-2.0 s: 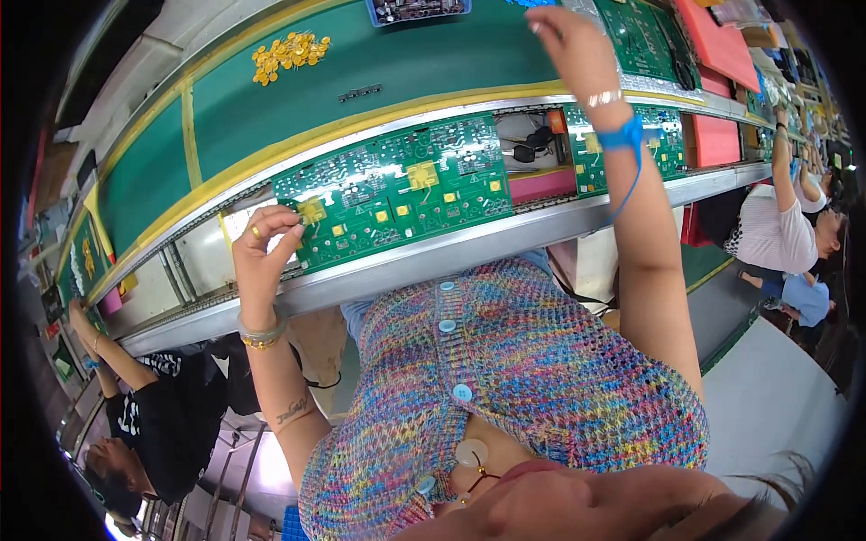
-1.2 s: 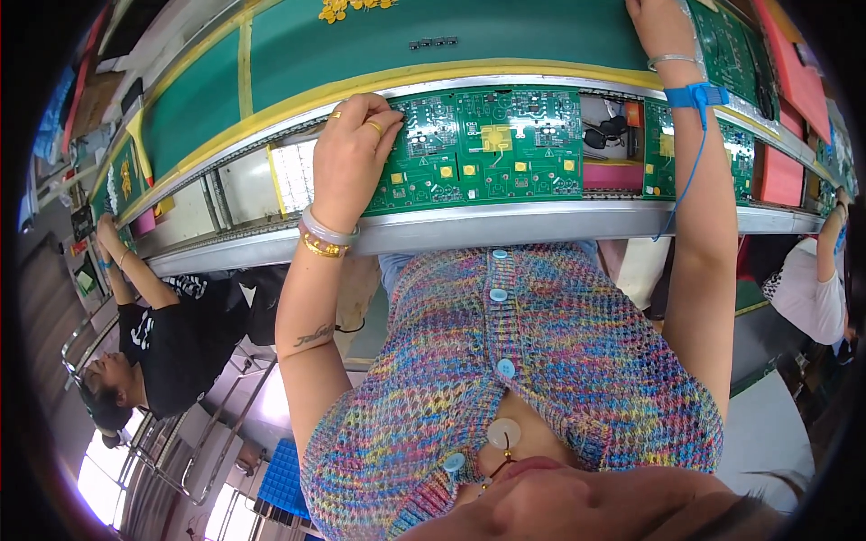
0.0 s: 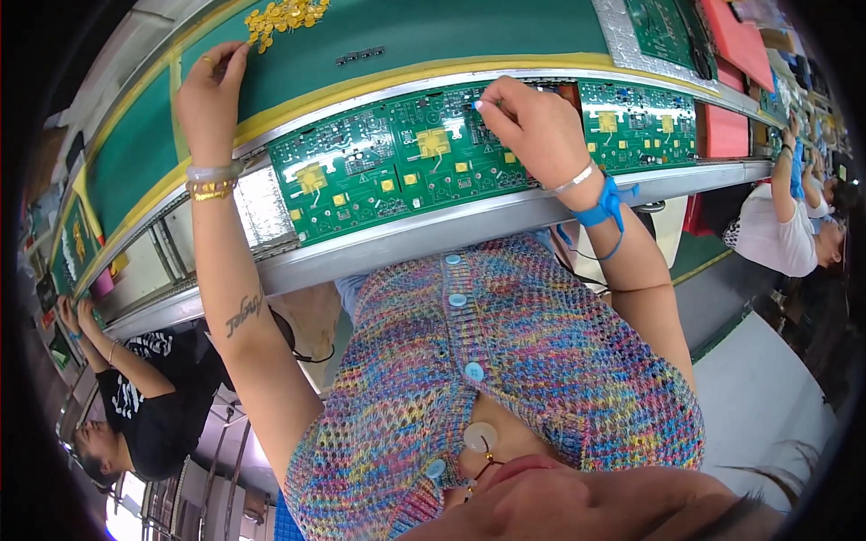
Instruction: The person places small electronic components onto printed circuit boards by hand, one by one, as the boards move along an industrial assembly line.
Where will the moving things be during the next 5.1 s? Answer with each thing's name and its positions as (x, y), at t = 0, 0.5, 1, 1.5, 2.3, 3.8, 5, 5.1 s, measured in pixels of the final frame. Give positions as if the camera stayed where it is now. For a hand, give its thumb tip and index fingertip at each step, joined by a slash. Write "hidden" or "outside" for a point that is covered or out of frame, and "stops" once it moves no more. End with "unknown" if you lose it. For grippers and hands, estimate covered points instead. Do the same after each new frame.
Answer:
yellow disc capacitor: (252, 45) (292, 125) (355, 195) (402, 209) (379, 210) hidden hidden hidden
left hand: (246, 55)/(239, 51) (294, 134)/(288, 112) (348, 201)/(344, 196) (400, 220)/(389, 220) (380, 218)/(370, 223) (258, 52)/(255, 43) (318, 239)/(309, 241) (316, 240)/(307, 242)
right hand: (482, 107)/(490, 107) (468, 98)/(479, 99) (521, 13)/(532, 17) outside (505, 50)/(501, 44) (373, 109)/(387, 111) (415, 177)/(418, 169) (413, 179)/(416, 171)

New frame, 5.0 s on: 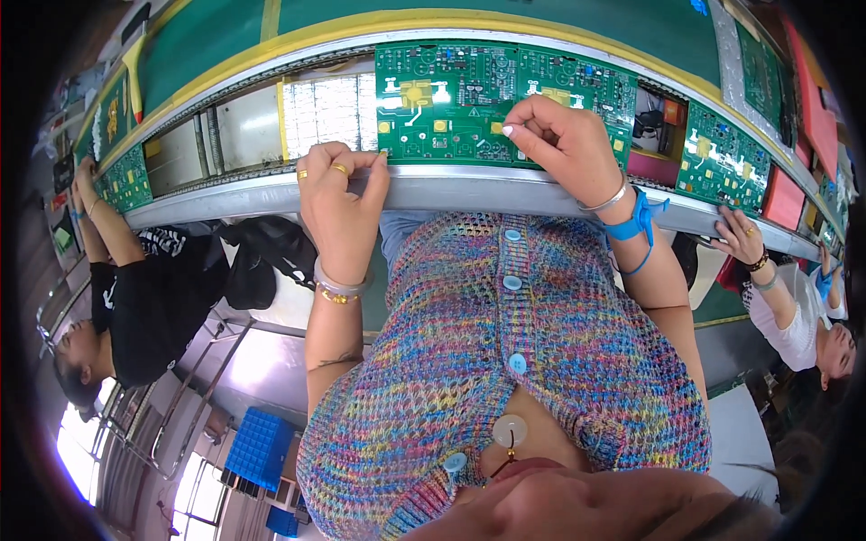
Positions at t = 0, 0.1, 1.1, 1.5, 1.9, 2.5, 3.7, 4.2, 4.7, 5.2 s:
black cylindrical capacitor: hidden hidden hidden hidden hidden hidden (470, 140) (493, 152) (494, 154) hidden
left hand: (384, 165)/(375, 164) (382, 165)/(372, 165) (377, 163)/(366, 170) (379, 134)/(364, 136) outside outside (462, 152)/(472, 130) (485, 158)/(491, 145) (483, 157)/(496, 148) outside
right hand: (509, 134)/(513, 128) (506, 134)/(510, 128) (503, 139)/(507, 131) outside outside (647, 73)/(635, 53) (633, 97)/(636, 83) outside outside outside

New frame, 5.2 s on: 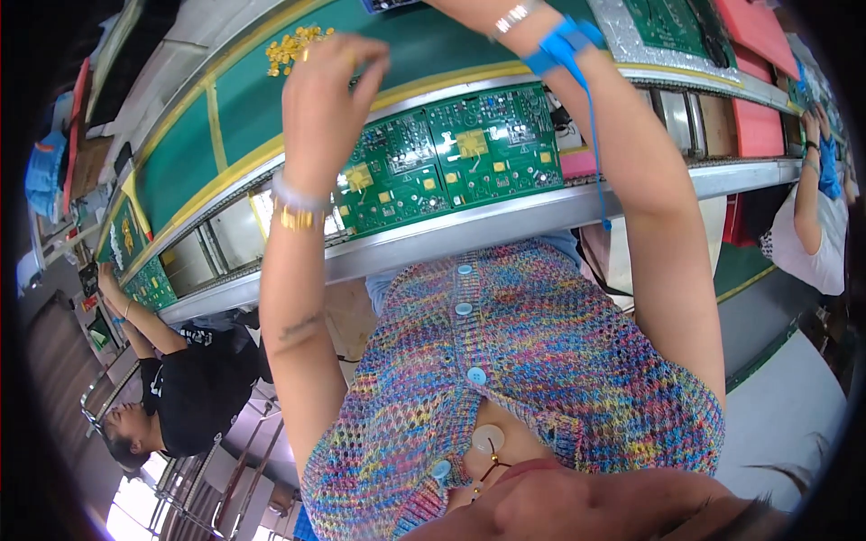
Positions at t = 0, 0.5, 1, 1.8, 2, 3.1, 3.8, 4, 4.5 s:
green circuit board panel: (440, 160) (440, 160) (440, 160) (440, 160) (440, 160) (440, 160) (440, 160) (439, 153) (599, 129)
black cylindrical capacitor: hidden (532, 111) (556, 168) (547, 174) (547, 173) (546, 174) (546, 174) hidden hidden
black cylindrical capacitor: hidden hidden (408, 141) (407, 195) (409, 196) (415, 198) hidden hidden hidden
left hand: (387, 68)/(383, 49) outside (399, 148)/(401, 132) (400, 204)/(401, 188) (401, 206)/(400, 193) (410, 208)/(405, 195) (372, 198)/(362, 188) (333, 187)/(322, 199) (494, 171)/(488, 155)
right hand: outside (536, 113)/(521, 101) (562, 170)/(556, 160) (547, 185)/(540, 173) (546, 191)/(537, 179) (506, 250)/(497, 238) (498, 261)/(486, 249) (458, 260)/(445, 249) (489, 186)/(495, 171)

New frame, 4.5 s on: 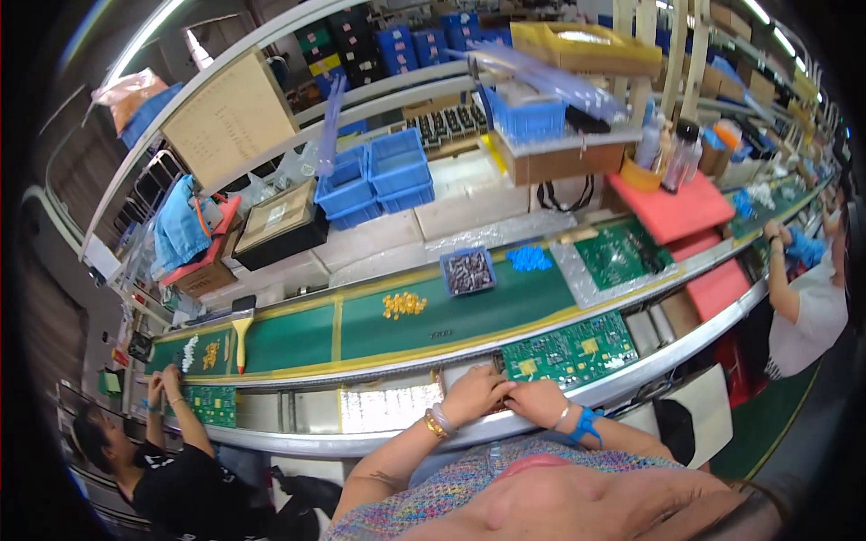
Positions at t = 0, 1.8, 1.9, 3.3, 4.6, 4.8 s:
green circuit board panel: (571, 352) (541, 478) (541, 478) hidden hidden hidden
right hand: (508, 406)/(513, 398) (468, 443)/(458, 435) (469, 443)/(459, 435) (466, 374)/(473, 371) stops

